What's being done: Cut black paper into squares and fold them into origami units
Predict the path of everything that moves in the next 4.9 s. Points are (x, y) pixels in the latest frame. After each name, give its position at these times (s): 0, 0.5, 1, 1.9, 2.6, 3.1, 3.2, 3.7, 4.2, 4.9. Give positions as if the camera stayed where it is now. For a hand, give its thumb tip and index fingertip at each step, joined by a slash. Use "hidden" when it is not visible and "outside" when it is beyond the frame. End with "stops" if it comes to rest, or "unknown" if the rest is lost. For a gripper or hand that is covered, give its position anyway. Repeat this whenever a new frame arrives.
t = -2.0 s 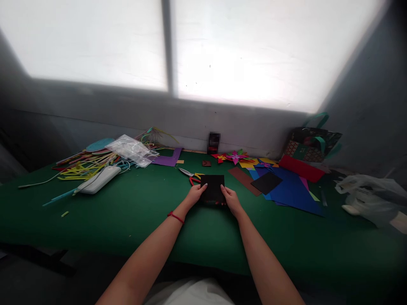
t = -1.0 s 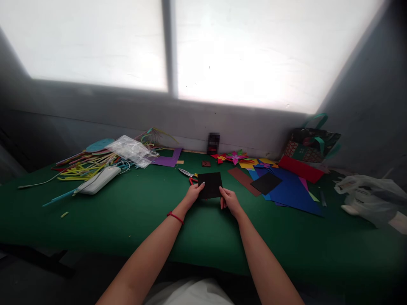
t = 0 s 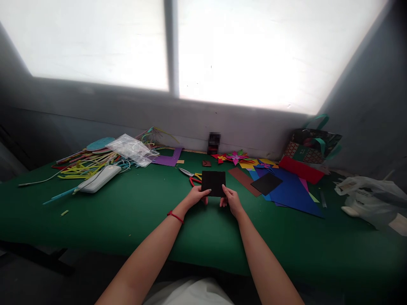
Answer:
black paper sheet: (213, 184) (213, 185) (213, 190) (221, 188) (218, 191) (219, 187) (217, 185) (219, 189) (222, 192) (223, 192)
right hand: (224, 187)/(221, 195) (224, 186)/(222, 195) (224, 186)/(223, 192) (234, 185)/(230, 184) (222, 192)/(216, 192) (229, 185)/(229, 187) (228, 186)/(226, 186) (221, 192)/(221, 187) (225, 190)/(225, 188) (231, 190)/(229, 185)

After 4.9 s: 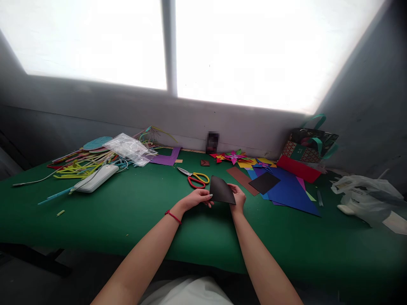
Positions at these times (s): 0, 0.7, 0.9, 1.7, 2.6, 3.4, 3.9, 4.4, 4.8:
black paper sheet: (221, 191) (221, 186) (223, 188) (212, 203) (210, 206) (207, 205) (207, 205) (207, 205) (208, 195)
left hand: (213, 195)/(211, 201) (210, 191)/(208, 195) (211, 193)/(208, 196) (208, 186)/(212, 193) (208, 188)/(211, 194) (206, 186)/(208, 191) (207, 187)/(208, 191) (207, 187)/(208, 190) (199, 179)/(207, 183)
right hand: (229, 189)/(227, 185) (234, 185)/(235, 181) (245, 183)/(236, 182) (225, 185)/(222, 184) (219, 191)/(220, 197) (219, 190)/(219, 194) (220, 190)/(221, 195) (219, 191)/(220, 196) (219, 189)/(218, 187)

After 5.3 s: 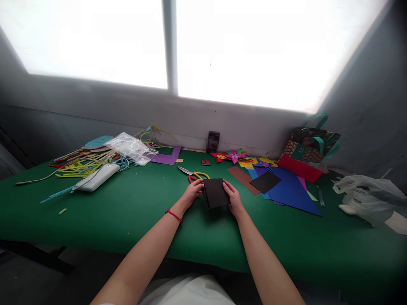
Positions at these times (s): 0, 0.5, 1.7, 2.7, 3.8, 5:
black paper sheet: (216, 193) (209, 208) (212, 190) (206, 177) (217, 178) (201, 164)
left hand: (205, 185)/(208, 181) (209, 196)/(211, 187) (204, 179)/(209, 184) (202, 179)/(203, 190) (202, 178)/(203, 184) (192, 173)/(194, 177)
right hand: (224, 185)/(222, 180) (217, 191)/(212, 188) (219, 191)/(214, 187) (223, 186)/(215, 189) (223, 185)/(221, 184) (202, 182)/(200, 179)

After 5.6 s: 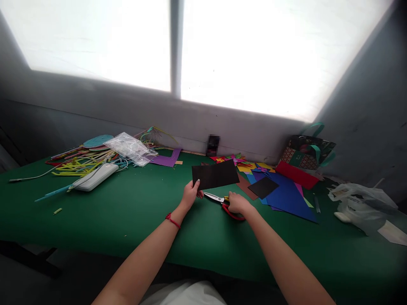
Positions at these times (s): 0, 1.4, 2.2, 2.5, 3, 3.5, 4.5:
black paper sheet: (216, 175) (219, 181) (212, 148) (222, 156) (224, 164) stops
red and yellow scissors: (224, 202) (245, 195) (234, 194) (237, 194) (235, 193) (229, 193) (227, 194)
left hand: (200, 180)/(201, 186) (204, 184)/(206, 180) (198, 154)/(199, 151) (208, 159)/(209, 156) (211, 166)/(213, 165) stops
right hand: (230, 209)/(228, 201) (232, 189)/(233, 192) (221, 193)/(216, 200) stops

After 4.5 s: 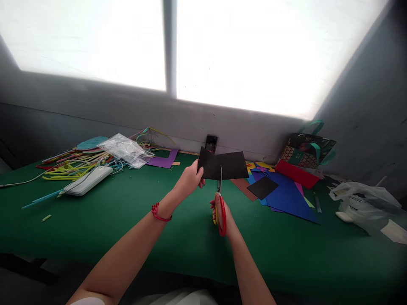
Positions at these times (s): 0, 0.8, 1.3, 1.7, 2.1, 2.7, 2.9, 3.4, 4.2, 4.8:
black paper sheet: (219, 165) (220, 166) (220, 167) (220, 167) (220, 167) (221, 173) (221, 173) (219, 173) (221, 176) (221, 177)
left hand: (205, 168)/(208, 165) (206, 169)/(208, 166) (205, 169)/(208, 168) (205, 169)/(208, 168) (205, 170)/(207, 168) (206, 172)/(208, 172) (207, 174)/(209, 171) (205, 174)/(206, 177) (208, 179)/(208, 184) (208, 179)/(208, 183)
right hand: (217, 194)/(211, 204) (217, 196)/(215, 208) (217, 196)/(215, 209) (217, 197)/(217, 210) (217, 197)/(217, 210) (216, 195)/(216, 207) stops

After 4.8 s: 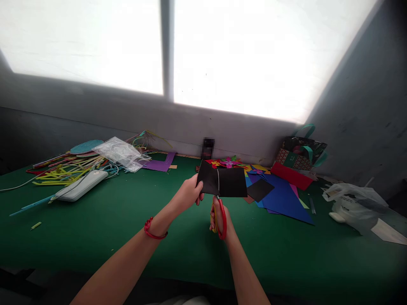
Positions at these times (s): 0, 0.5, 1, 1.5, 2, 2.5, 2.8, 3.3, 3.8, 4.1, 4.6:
black paper sheet: (218, 180) (218, 180) (217, 182) (217, 185) (216, 186) (215, 186) (214, 185) (207, 179) (193, 183) (203, 188) (207, 193)
red and yellow scissors: (219, 207) (219, 207) (218, 208) (217, 209) (217, 210) (217, 210) (218, 210) (223, 202) stops
left hand: (205, 182)/(205, 187) (205, 182)/(205, 186) (204, 182)/(205, 188) (206, 186)/(205, 193) (206, 187)/(206, 193) (206, 187)/(205, 193) (206, 187)/(205, 193) (203, 183)/(204, 185) (190, 185)/(191, 190) (199, 192)/(200, 194) (196, 191)/(197, 191)
right hand: (214, 199)/(212, 211) (215, 200)/(212, 212) (214, 199)/(211, 213) (213, 199)/(208, 209) (215, 200)/(210, 210) (214, 200)/(212, 211) (214, 201)/(212, 212) (219, 197)/(219, 208) (220, 198)/(220, 206) (216, 199)/(215, 208) (219, 198)/(219, 206)

